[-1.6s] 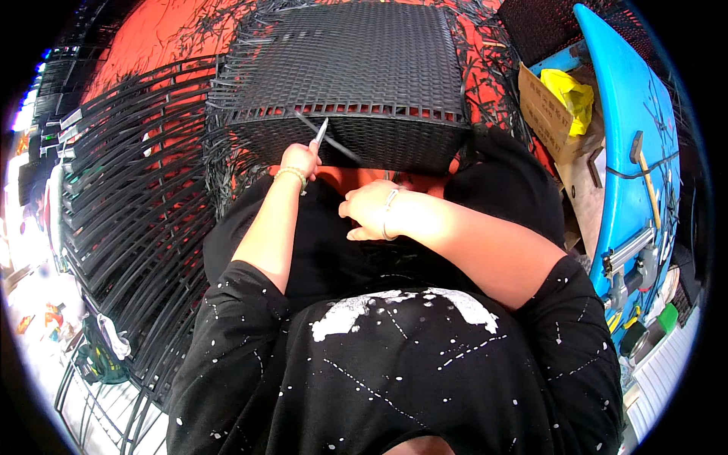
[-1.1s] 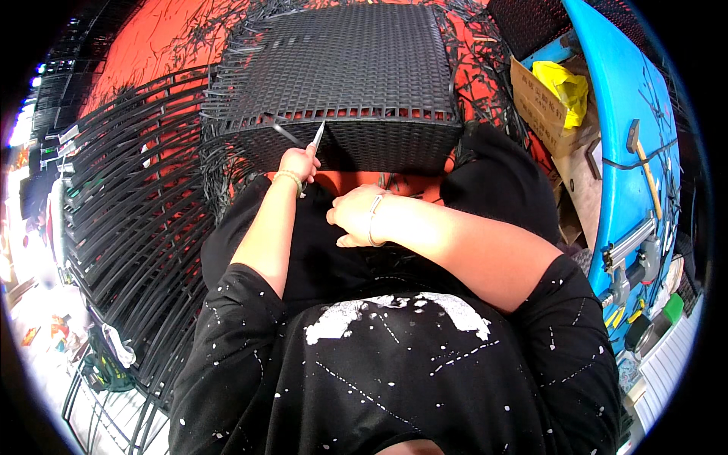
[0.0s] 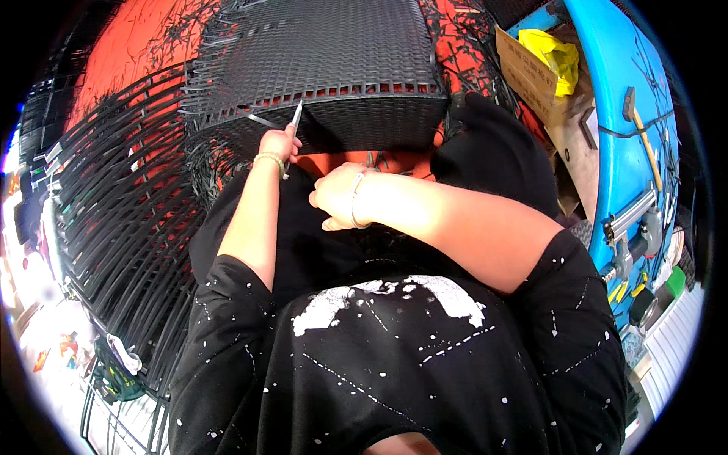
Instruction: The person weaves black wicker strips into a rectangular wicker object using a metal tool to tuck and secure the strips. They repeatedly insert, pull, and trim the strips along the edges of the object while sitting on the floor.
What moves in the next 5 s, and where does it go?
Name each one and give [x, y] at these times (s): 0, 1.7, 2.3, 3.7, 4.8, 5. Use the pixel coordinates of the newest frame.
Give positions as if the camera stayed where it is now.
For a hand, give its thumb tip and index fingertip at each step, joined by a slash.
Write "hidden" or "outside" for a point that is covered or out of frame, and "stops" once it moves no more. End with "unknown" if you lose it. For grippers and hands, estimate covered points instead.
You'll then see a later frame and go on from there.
pointed metal weaving tool: [293, 123] [248, 92] [286, 77] [300, 75] [294, 72] [304, 61]
long black wicker strip: [264, 121] [402, 89] [393, 94] [466, 54] [427, 91] [424, 86]
left hand: [293, 122]/[298, 145] [233, 61]/[240, 77] [279, 48]/[284, 65] [294, 51]/[301, 68] [308, 55]/[313, 72] [316, 52]/[320, 69]
right hand: [331, 225]/[334, 204] [418, 95]/[418, 86] [408, 95]/[408, 86] [451, 91]/[461, 82] [428, 86]/[429, 82] [420, 87]/[429, 83]

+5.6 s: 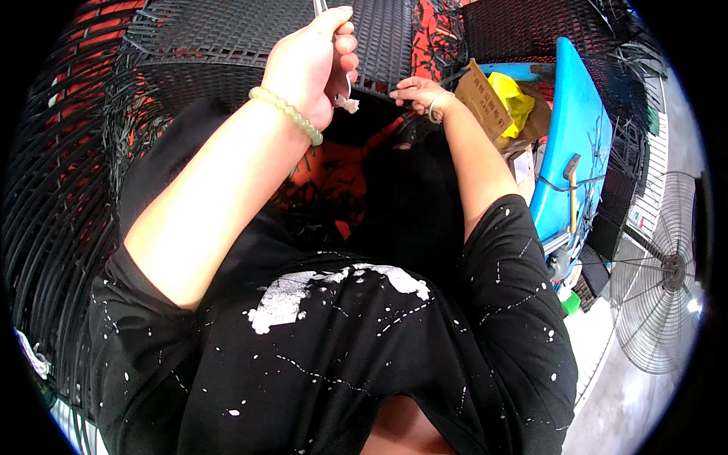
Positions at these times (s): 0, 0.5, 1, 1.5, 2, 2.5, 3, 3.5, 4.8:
pointed metal weaving tool: [323, 14] [342, 6] [323, 12] [326, 9] [323, 5] outside outside outside [381, 56]
long black wicker strip: [382, 96] [415, 102] [425, 83] [448, 70] [438, 70] [467, 65] [487, 66] hidden [394, 81]
left hand: [350, 11]/[344, 30] [365, 6]/[359, 27] [345, 9]/[345, 28] [354, 4]/[350, 26] [355, 1]/[354, 22] outside/[341, 14] outside/[333, 12] outside/[330, 8] [391, 65]/[385, 69]
right hand: [396, 97]/[400, 94] [423, 115]/[429, 104] [436, 68]/[434, 74] [470, 62]/[464, 71] [465, 62]/[475, 80] [500, 59]/[509, 69] [527, 60]/[532, 77] unknown

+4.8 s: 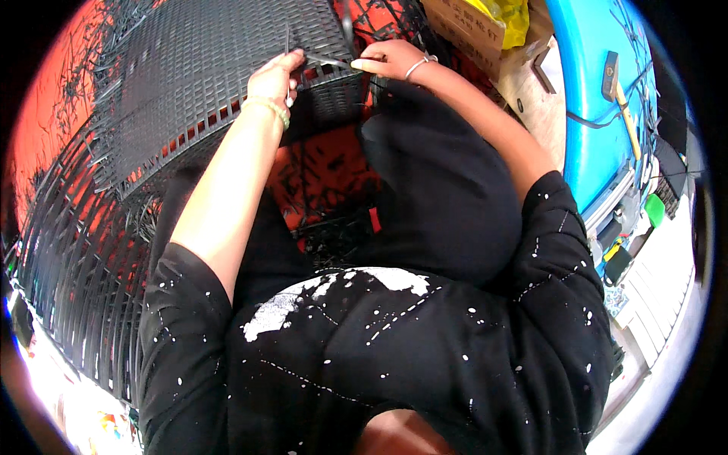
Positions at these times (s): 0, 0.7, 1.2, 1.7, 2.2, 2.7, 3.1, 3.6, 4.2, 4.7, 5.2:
pointed metal weaving tool: [288, 50] [80, 71] [263, 135] [261, 154] [172, 143] [297, 70] [305, 41] [278, 41] [297, 35] [303, 35] [313, 38]
long black wicker strip: [324, 60] [212, 44] [315, 106] [322, 101] [273, 54] [303, 98] [334, 68] [324, 69] [334, 69] [338, 70] [341, 68]
left hand: [302, 52]/[304, 57] [71, 47]/[83, 36] [250, 159]/[253, 145] [251, 174]/[253, 161] [154, 76]/[159, 74] [304, 87]/[311, 93] [320, 61]/[309, 70] [290, 63]/[276, 69] [302, 62]/[290, 65] [312, 63]/[296, 64] [318, 67]/[301, 68]
right hand: [353, 69]/[364, 65] [374, 67]/[377, 66] [370, 75]/[370, 78] [385, 82]/[353, 70] [353, 39]/[329, 36] [329, 82]/[312, 88] [368, 62]/[349, 50] [377, 63]/[372, 55] [379, 62]/[376, 54] [371, 63]/[368, 54] [369, 67]/[350, 54]

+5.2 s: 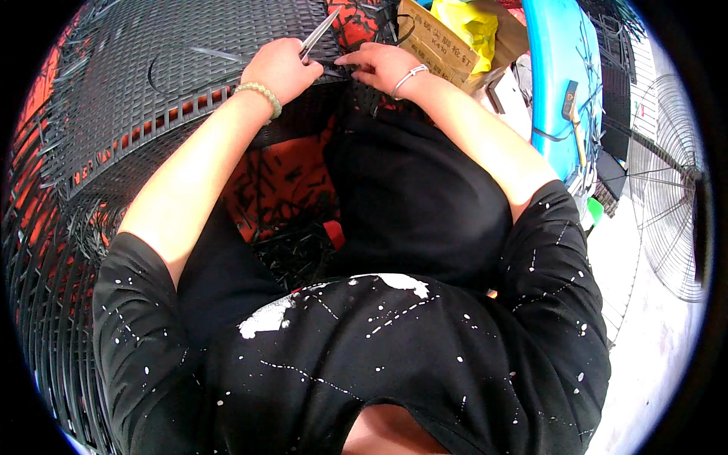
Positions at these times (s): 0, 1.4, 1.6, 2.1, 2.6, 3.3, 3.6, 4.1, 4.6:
pointed metal weaving tool: [316, 36] [320, 52] [320, 52] [269, 45] [279, 50] [287, 45] [275, 46] [281, 46] [284, 46]
long black wicker strip: [332, 72] [342, 74] [339, 72] [309, 69] [318, 72] [461, 33] [506, 59] [375, 39] [377, 49]
left hand: [315, 66]/[295, 65] [321, 67]/[315, 67] [320, 67]/[313, 69] [272, 54]/[265, 51] [278, 60]/[270, 55] [279, 58]/[273, 56] [272, 59]/[268, 55] [280, 56]/[273, 57] [281, 58]/[274, 59]
right hand: [356, 75]/[339, 61] [355, 67]/[356, 64] [354, 67]/[356, 71] [355, 55]/[356, 62] [356, 68]/[368, 71] [573, 46]/[565, 38] [677, 155]/[677, 139] unknown

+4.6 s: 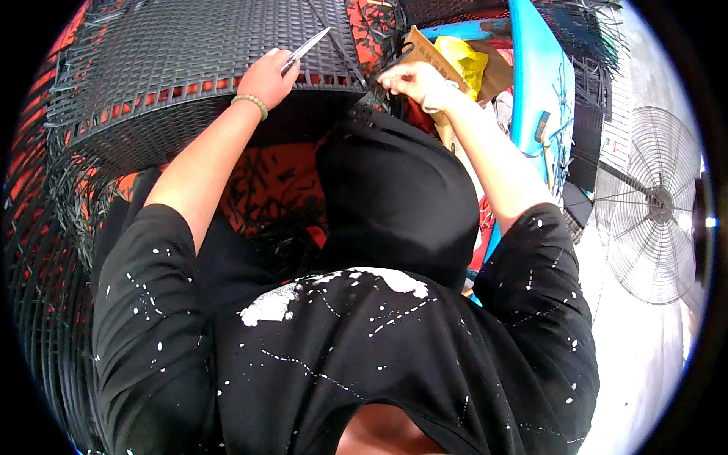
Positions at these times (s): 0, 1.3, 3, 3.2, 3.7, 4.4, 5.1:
pointed metal weaving tool: [301, 52] [300, 52] [285, 53] [285, 55] [287, 54] [285, 56] [284, 60]
long black wicker strip: [384, 71] [480, 72] [367, 101] stops
left hand: [296, 63]/[289, 63] [293, 64]/[285, 65] [284, 69]/[271, 73] stops
right hand: [384, 87]/[378, 82] [609, 71]/[602, 69] [345, 71]/[331, 75] [344, 84]/[339, 92] [356, 88]/[351, 89] [353, 54]/[324, 69] [352, 92]/[348, 91]

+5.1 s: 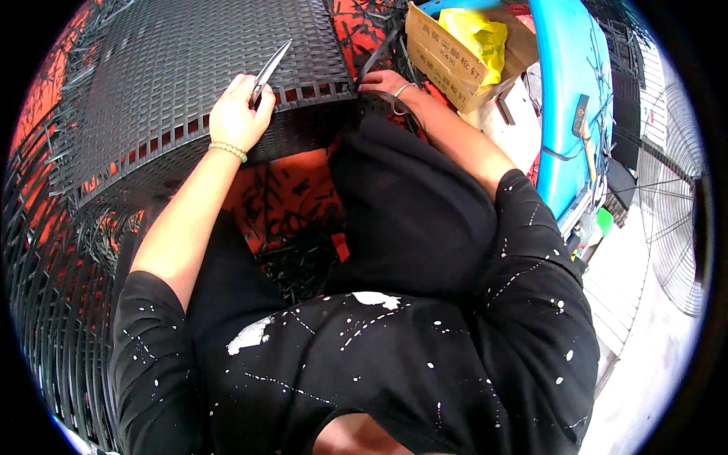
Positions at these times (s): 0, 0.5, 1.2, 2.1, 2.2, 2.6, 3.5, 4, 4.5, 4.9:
long black wicker strip: [378, 92] [380, 91] [380, 94] [377, 98] [370, 99] [360, 100] [366, 97] stops
right hand: [357, 87]/[355, 86] [355, 89]/[355, 93] [351, 87]/[354, 84] [339, 87]/[337, 85] [335, 86]/[331, 85] [333, 89]/[335, 84] [342, 79]/[346, 88] [338, 67]/[326, 82] [335, 61]/[322, 81] [341, 85]/[329, 87]

